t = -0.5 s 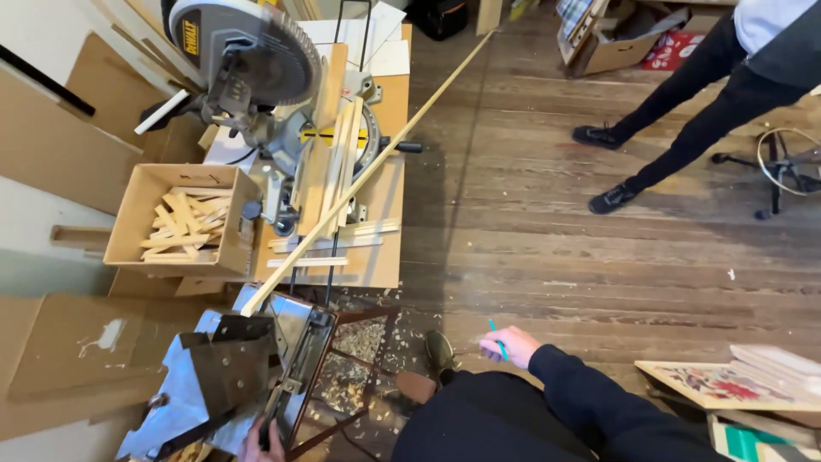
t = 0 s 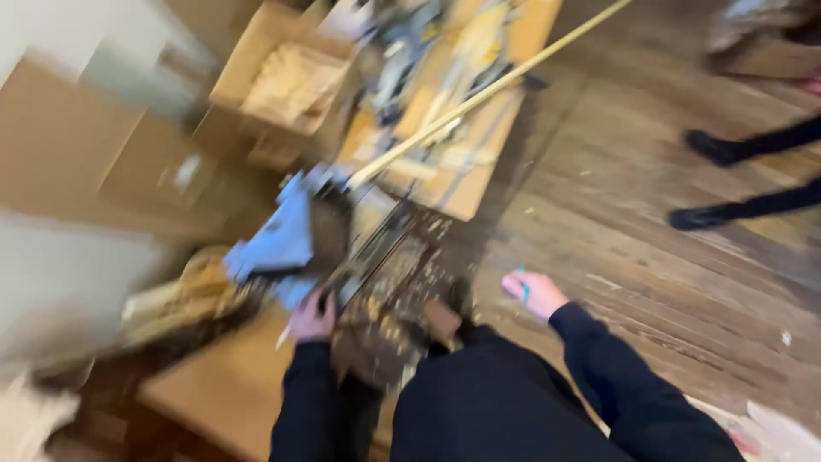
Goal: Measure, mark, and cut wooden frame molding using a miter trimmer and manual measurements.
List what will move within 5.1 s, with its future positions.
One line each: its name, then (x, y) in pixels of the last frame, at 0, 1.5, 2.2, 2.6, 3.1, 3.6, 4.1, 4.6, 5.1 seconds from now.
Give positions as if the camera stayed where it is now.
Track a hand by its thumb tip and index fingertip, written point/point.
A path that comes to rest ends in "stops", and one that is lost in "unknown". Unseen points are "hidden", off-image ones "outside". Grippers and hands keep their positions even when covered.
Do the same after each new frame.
long wooden molding strip: (459, 112) (407, 165) (414, 172) (402, 174) (412, 174) (410, 178) (404, 178) (405, 176) (409, 183)
teal pencil: (523, 287) (392, 207) (411, 210) (398, 208) (409, 210) stops
left hand: (327, 304)/(320, 297) (319, 310)/(311, 309) (316, 311)/(307, 306) stops
right hand: (504, 290)/(506, 294) (373, 195)/(372, 196) (393, 204)/(393, 197) (384, 195)/(380, 195) (391, 205)/(396, 199) (394, 200)/(387, 199) (385, 201)/(382, 199) (384, 204)/(386, 205) (392, 200)/(390, 202)

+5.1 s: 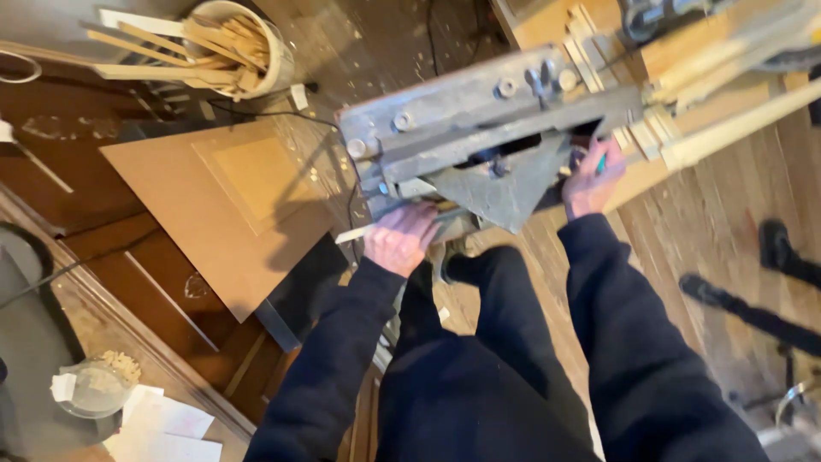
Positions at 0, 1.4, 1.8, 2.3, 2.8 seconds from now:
long wooden molding strip: (693, 146) (702, 141) (701, 129) (691, 132) (698, 126)
teal pencil: (600, 164) hidden (607, 145) stops
right hand: (598, 133)/(585, 130) (626, 126)/(610, 122) (608, 127)/(598, 119) (602, 119)/(590, 111) (581, 123)/(593, 106)

